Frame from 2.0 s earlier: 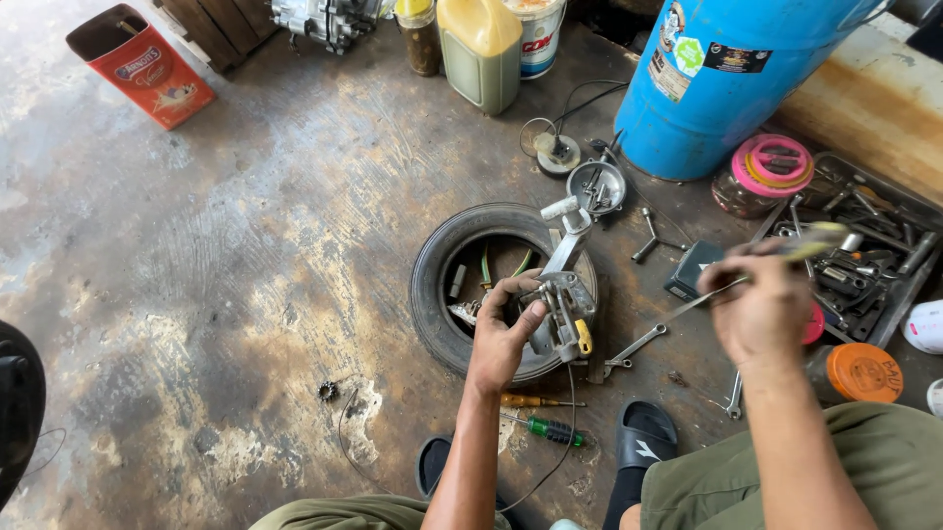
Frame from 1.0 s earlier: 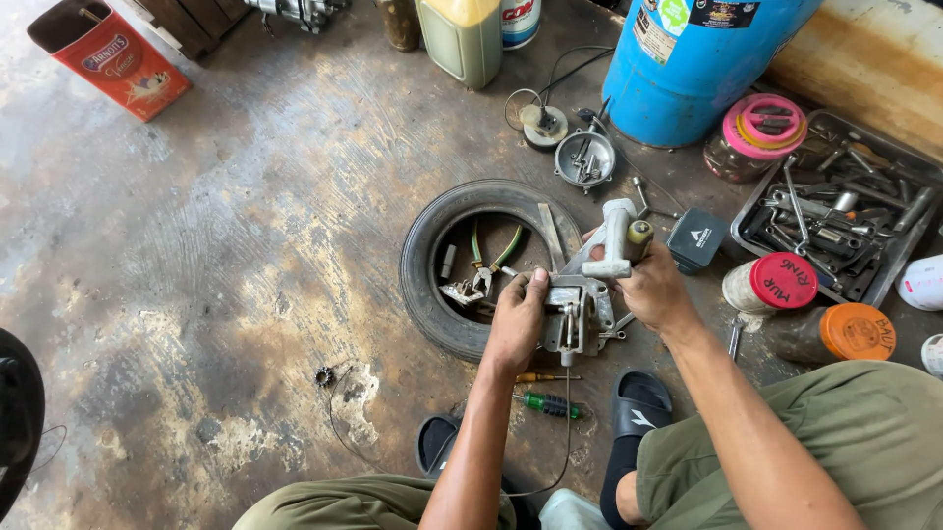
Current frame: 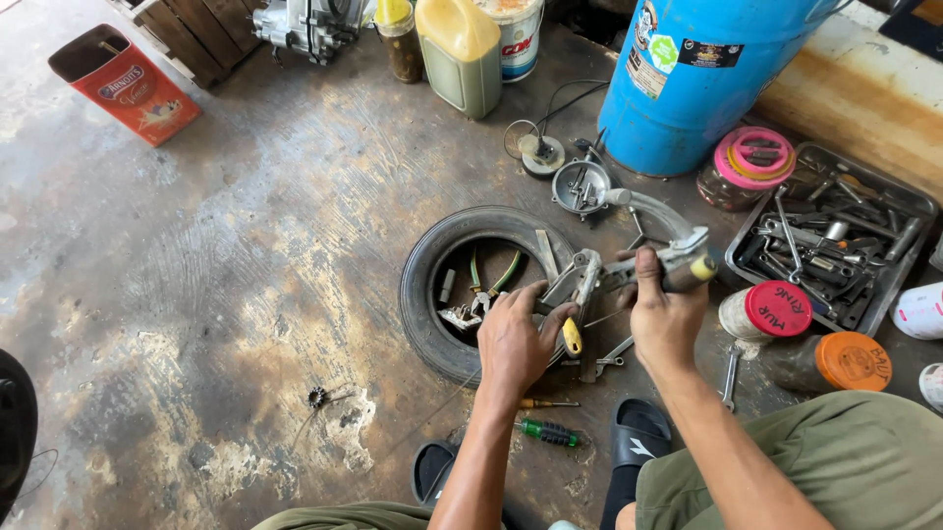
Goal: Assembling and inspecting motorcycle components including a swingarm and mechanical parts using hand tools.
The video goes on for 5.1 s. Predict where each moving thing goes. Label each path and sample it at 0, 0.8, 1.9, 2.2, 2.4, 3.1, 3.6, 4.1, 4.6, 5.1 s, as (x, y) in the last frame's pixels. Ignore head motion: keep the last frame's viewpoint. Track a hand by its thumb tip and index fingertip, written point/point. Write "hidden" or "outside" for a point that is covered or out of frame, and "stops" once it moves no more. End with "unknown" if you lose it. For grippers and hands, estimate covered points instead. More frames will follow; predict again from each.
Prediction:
grey metal brake pedal assembly with cable: (586, 280) (582, 278) (538, 288) (515, 284) (531, 286) (542, 291) stops
long screwdriver with black and yellow handle: (670, 283) (661, 295) (618, 373) (624, 305) (616, 309) (605, 315) (609, 311) (611, 308) stops
left hand: (577, 309)/(544, 283) (541, 307)/(537, 279) (475, 282)/(487, 264) (450, 279)/(457, 264) (481, 280)/(483, 265) (495, 285)/(514, 267) (464, 283)/(495, 271) (468, 286)/(497, 268) (486, 287)/(502, 268) (474, 283)/(501, 270)
right hand: (651, 242)/(636, 254) (635, 259)/(632, 268) (583, 334)/(603, 303) (594, 288)/(578, 284) (585, 297)/(570, 292) (570, 306)/(565, 300) (569, 307)/(562, 301) (577, 304)/(570, 298) stops

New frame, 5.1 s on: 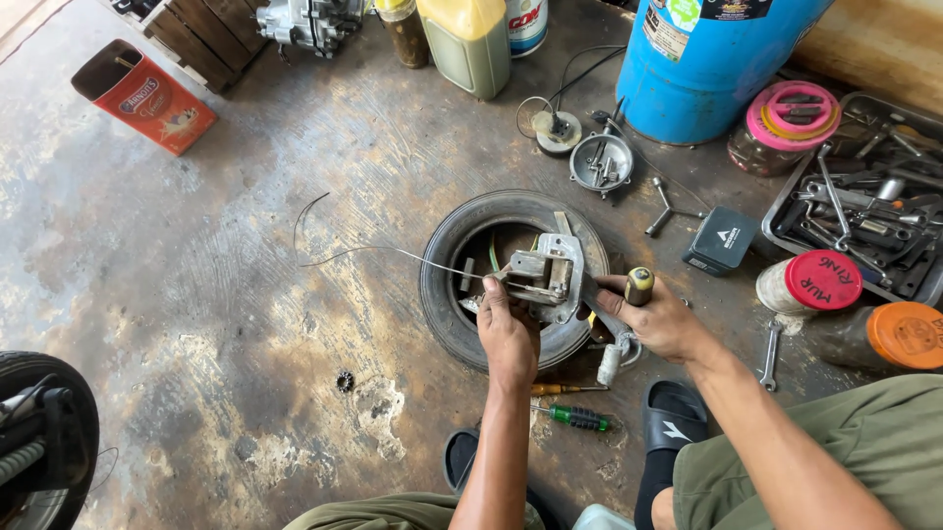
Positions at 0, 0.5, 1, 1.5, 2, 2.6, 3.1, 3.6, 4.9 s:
grey metal brake pedal assembly with cable: (560, 283) (564, 277) (561, 283) (563, 278) (555, 290) (551, 297) (551, 308) (569, 330) (568, 342)
long screwdriver with black and yellow handle: (635, 293) (628, 291) (637, 296) (629, 292) (634, 304) (634, 318) (773, 300) (812, 323) (717, 399)
left hand: (485, 279)/(513, 265) (511, 278)/(519, 255) (484, 284)/(512, 260) (509, 281)/(521, 256) (490, 297)/(529, 258) (478, 294)/(517, 268) (476, 297)/(519, 273) (493, 312)/(540, 290) (495, 331)/(541, 305)
right hand: (596, 296)/(587, 286) (597, 291)/(592, 286) (596, 299)/(589, 284) (598, 293)/(594, 287) (600, 310)/(600, 313) (596, 324)/(581, 301) (779, 267)/(730, 278) (765, 321)/(749, 297) (605, 356)/(625, 347)

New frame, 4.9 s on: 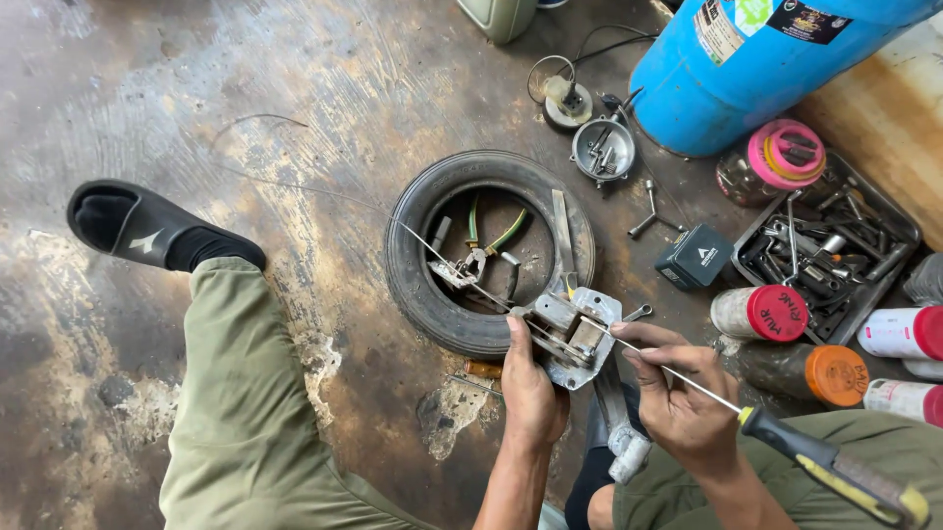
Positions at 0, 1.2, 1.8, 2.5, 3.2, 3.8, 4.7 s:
long screwdriver with black and yellow handle: (744, 417) (729, 405) (721, 403) (715, 397) (710, 404) (694, 402) (692, 405)
left hand: (508, 323)/(555, 304) (513, 331)/(563, 316) (517, 331)/(571, 321) (514, 332)/(567, 322) (514, 334)/(564, 324) (520, 331)/(568, 331) (508, 333)/(557, 332)
right hand: (628, 362)/(655, 355) (618, 353)/(643, 348) (613, 356)/(638, 351) (606, 364)/(631, 357) (609, 354)/(638, 356) (605, 353)/(625, 357) (598, 356)/(620, 358)

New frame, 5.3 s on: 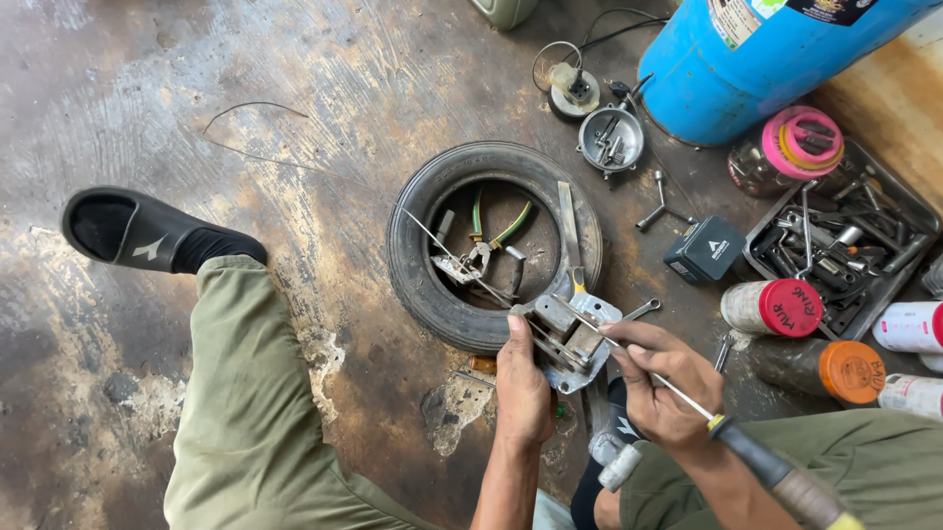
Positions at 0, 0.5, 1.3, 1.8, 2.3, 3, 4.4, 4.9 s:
grey metal brake pedal assembly with cable: (576, 347) (575, 348) (572, 349) (571, 348) (569, 360) (563, 365) (559, 360) (552, 342)
long screwdriver with black and yellow handle: (716, 424) (714, 425) (701, 434) (719, 446) (743, 460) (664, 452) (751, 467) (696, 442)
left hand: (509, 320)/(561, 316) (504, 321)/(554, 310) (501, 323)/(554, 313) (498, 323)/(550, 310) (498, 328)/(556, 316) (496, 339)/(543, 352) (486, 331)/(535, 327) (490, 332)/(531, 340)
right hand: (612, 354)/(643, 366) (602, 365)/(636, 375) (598, 369)/(626, 379) (612, 371)/(641, 371) (624, 384)/(653, 383) (576, 377)/(597, 396) (630, 381)/(658, 383) (592, 378)/(620, 389)

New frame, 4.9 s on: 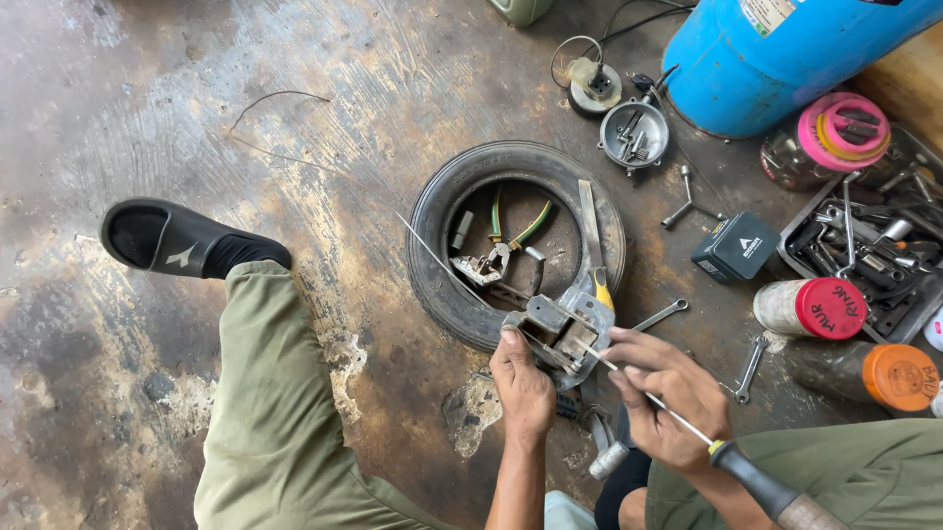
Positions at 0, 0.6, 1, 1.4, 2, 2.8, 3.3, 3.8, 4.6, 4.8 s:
long screwdriver with black and yellow handle: (716, 448) (713, 435) (706, 433) (707, 441) (689, 442) (698, 453) (722, 435) (721, 440) (713, 450) (707, 452)
left hand: (506, 333)/(548, 340) (523, 332)/(547, 353) (520, 331)/(548, 341) (519, 332)/(545, 351) (528, 332)/(555, 336) (514, 328)/(548, 332) stops
right hand: (609, 379)/(638, 392) (616, 366)/(647, 386) (614, 363)/(643, 385) (611, 373)/(645, 394) (598, 378)/(621, 395) (606, 375)/(629, 393) (624, 363)/(650, 379) (622, 369)/(653, 392) (615, 382)/(652, 404) (614, 383)/(643, 401)

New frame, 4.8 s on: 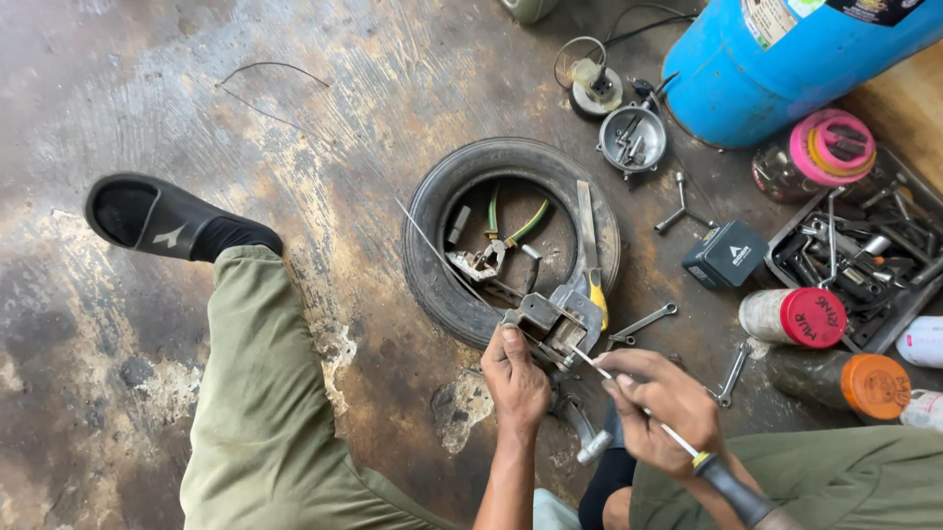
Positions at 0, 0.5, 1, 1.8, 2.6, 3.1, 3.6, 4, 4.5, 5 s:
long screwdriver with black and yellow handle: (698, 458) (713, 448) (700, 456) (702, 438) (691, 440) (695, 424) (700, 420) (709, 413) stops
right hand: (607, 387)/(636, 406) (618, 378)/(649, 398) (610, 379)/(640, 400) (610, 372)/(645, 397) (600, 373)/(641, 402) (601, 365)/(628, 381) (603, 365)/(626, 382) (607, 361)/(636, 372) (606, 366)/(634, 380) (610, 374)/(637, 382)

